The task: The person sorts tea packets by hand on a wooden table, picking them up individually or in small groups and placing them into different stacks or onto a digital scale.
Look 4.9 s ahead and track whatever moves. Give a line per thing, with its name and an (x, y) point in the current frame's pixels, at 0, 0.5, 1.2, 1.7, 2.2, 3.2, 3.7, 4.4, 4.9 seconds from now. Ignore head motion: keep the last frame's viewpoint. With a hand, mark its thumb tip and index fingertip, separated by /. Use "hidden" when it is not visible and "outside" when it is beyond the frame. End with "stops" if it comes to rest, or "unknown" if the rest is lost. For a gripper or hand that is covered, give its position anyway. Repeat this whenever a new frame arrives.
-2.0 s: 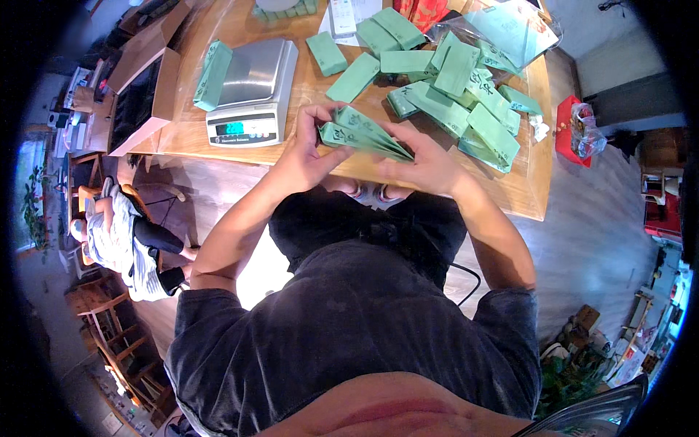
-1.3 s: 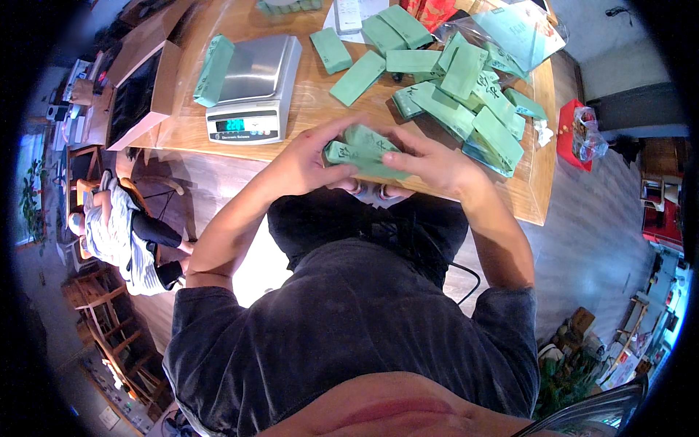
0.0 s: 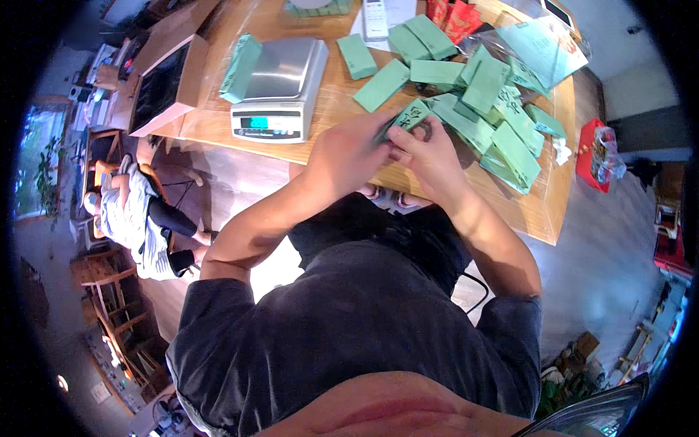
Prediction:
green tea packet: (402, 122) (252, 49) (248, 58) (245, 64) stops
green tea packet: (410, 119) (263, 51) (260, 47) (253, 64) stops
green tea packet: (356, 56) (356, 56) (356, 56) (350, 44) (356, 64) (388, 69) (389, 63) (366, 43) (273, 44)
green tea packet: (381, 85) (381, 85) (381, 85) (381, 85) (384, 87) (394, 72) (393, 65) (370, 44) (277, 44)
left hand: (388, 147)/(391, 113) (257, 58)/(245, 42) (264, 56)/(256, 36) (385, 68)/(366, 49) (379, 105)/(358, 91) (388, 89)/(382, 65) (382, 81)/(373, 58) (362, 60)/(343, 44) (268, 55)/(258, 45)
right hand: (396, 129)/(404, 112) (435, 165)/(456, 123) (468, 183)/(478, 155) (463, 183)/(468, 165) stops

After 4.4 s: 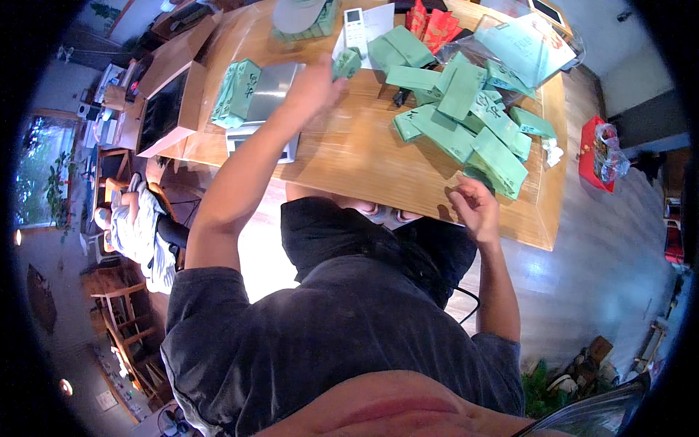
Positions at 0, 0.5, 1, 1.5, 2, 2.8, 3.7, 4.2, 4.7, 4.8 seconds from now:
red folding fan: (433, 26) (433, 26) (433, 26) (433, 26) (389, 41) (497, 43) (603, 186) (619, 225) (607, 218) (642, 223)
green tea packet: (345, 63) (261, 70) (255, 78) (249, 88) stops
green tea packet: (349, 63) (265, 70) (261, 77) (256, 86) stops
green tea packet: (413, 78) (413, 78) (413, 78) (413, 78) (413, 78) (413, 78) (413, 78) (413, 78) (388, 97) (393, 97)
green tea packet: (408, 46) (408, 46) (408, 46) (408, 46) (364, 30) (362, 59) stops
green tea packet: (386, 54) (386, 54) (386, 54) (386, 54) (368, 65) (319, 55) stops
left hand: (344, 79)/(325, 66) (257, 81)/(248, 72) (283, 77)/(277, 56) (402, 100)/(391, 94) (331, 66)/(321, 75) (402, 203)/(408, 179) (356, 210)/(359, 197) (362, 196)/(366, 180) (374, 113)/(377, 82) (377, 114)/(381, 83)
right hand: (452, 195)/(456, 178) (454, 195)/(458, 179) (453, 195)/(457, 180) (454, 195)/(459, 181) (457, 190)/(456, 177) (488, 138)/(479, 135) (660, 217)/(651, 208) (676, 243)/(664, 252) (658, 239)/(654, 241) (659, 238)/(654, 237)

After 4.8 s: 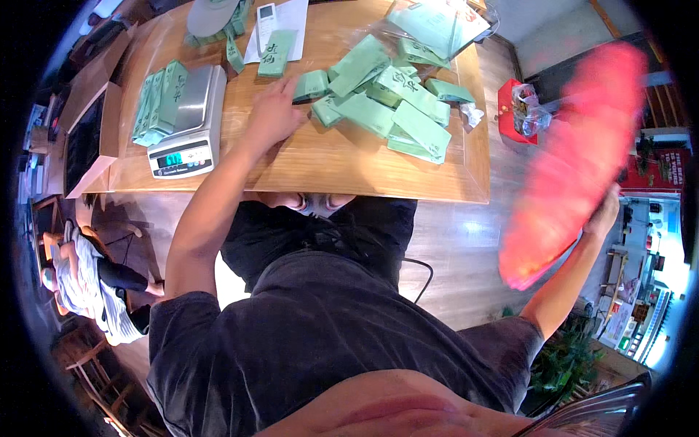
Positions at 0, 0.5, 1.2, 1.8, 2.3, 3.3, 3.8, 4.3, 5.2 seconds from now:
red folding fan: (573, 164) (537, 164) (573, 170) (601, 191) (594, 186) (585, 181) (614, 235) (532, 152) (597, 264)
green tea packet: (308, 86) (297, 86) (282, 43) (287, 63) (286, 61) (186, 74) (179, 96) stops
green tea packet: (276, 52) (276, 52) (285, 40) (286, 62) (284, 60) (182, 73) (172, 97) stops
left hand: (294, 106)/(295, 75) (292, 108)/(276, 82) (291, 61)/(271, 41) (281, 80)/(271, 80) (282, 78)/(272, 57) (194, 84)/(180, 75) (290, 152)/(280, 128) (318, 119)/(306, 93) (361, 93)/(355, 60)
right hand: (595, 172)/(590, 172) (595, 168)/(587, 166) (605, 177)/(596, 169) (595, 171)/(585, 174) (594, 162)/(585, 173) (589, 166)/(575, 172) (586, 147)/(572, 150) (591, 159)/(581, 160) (595, 185)/(583, 175)

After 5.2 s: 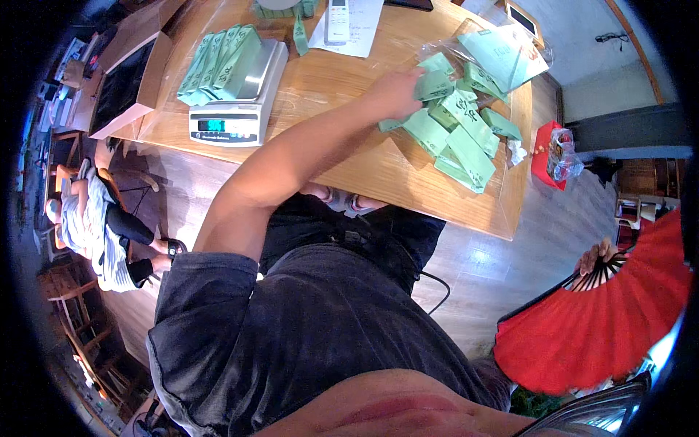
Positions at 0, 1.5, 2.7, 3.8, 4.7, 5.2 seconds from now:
red folding fan: (595, 322) (610, 247) (600, 205) (559, 198) (611, 301) (609, 297)
bunch of green tea packets: (434, 84) (380, 62) (255, 51) (255, 59) stops
left hand: (420, 106)/(420, 72) (357, 88)/(351, 63) (260, 87)/(267, 73) (188, 102)/(184, 90) (206, 90)/(204, 77) (211, 89)/(210, 76)
right hand: (613, 248)/(604, 235) (609, 241)/(599, 245) (598, 200)/(586, 208) (617, 227)/(614, 219) (619, 217)/(608, 211) (619, 226)/(602, 230)

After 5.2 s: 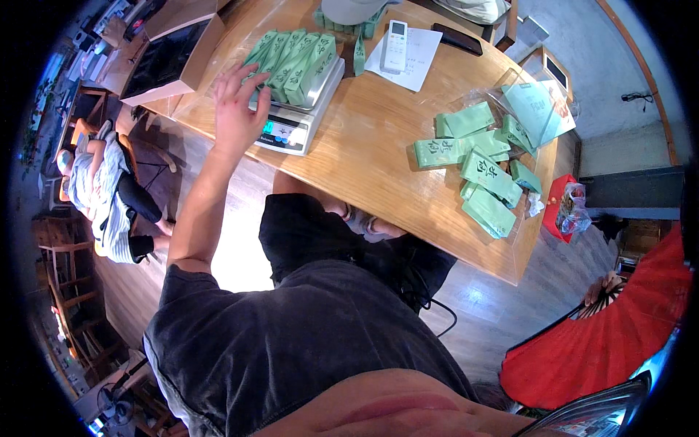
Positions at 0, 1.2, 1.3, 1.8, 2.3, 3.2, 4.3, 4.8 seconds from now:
red folding fan: (598, 344) (575, 255) (610, 314) (592, 298) (606, 238) outside (259, 43) (259, 43)
left hand: (265, 88)/(266, 74) (379, 190)/(387, 175) (379, 191)/(386, 174) (380, 191)/(386, 172) (396, 200)/(405, 173) outside (232, 42)/(220, 38) (242, 45)/(238, 36)
right hand: (616, 281)/(601, 283) (611, 278)/(599, 278) (604, 272)/(591, 276) (604, 270)/(592, 270) (614, 249)/(607, 236) (432, 180)/(462, 145) (512, 237)/(527, 235) (545, 239)/(565, 237)

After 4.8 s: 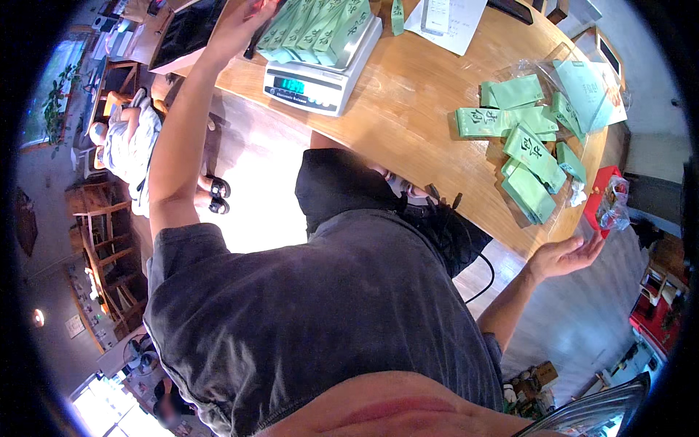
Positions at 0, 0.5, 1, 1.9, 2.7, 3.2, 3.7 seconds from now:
left hand: (269, 7)/outside (244, 75)/(248, 61) (397, 165)/(404, 136) (441, 67)/(437, 47) (429, 76)/(429, 52) (531, 148)/(538, 135) (548, 178)/(546, 165)
right hand: (582, 237)/(601, 240) (467, 309)/(444, 174) outside/(366, 421) (530, 219)/(560, 208) (501, 252)/(526, 247) (406, 380)/(406, 382) (439, 414)/(432, 414)

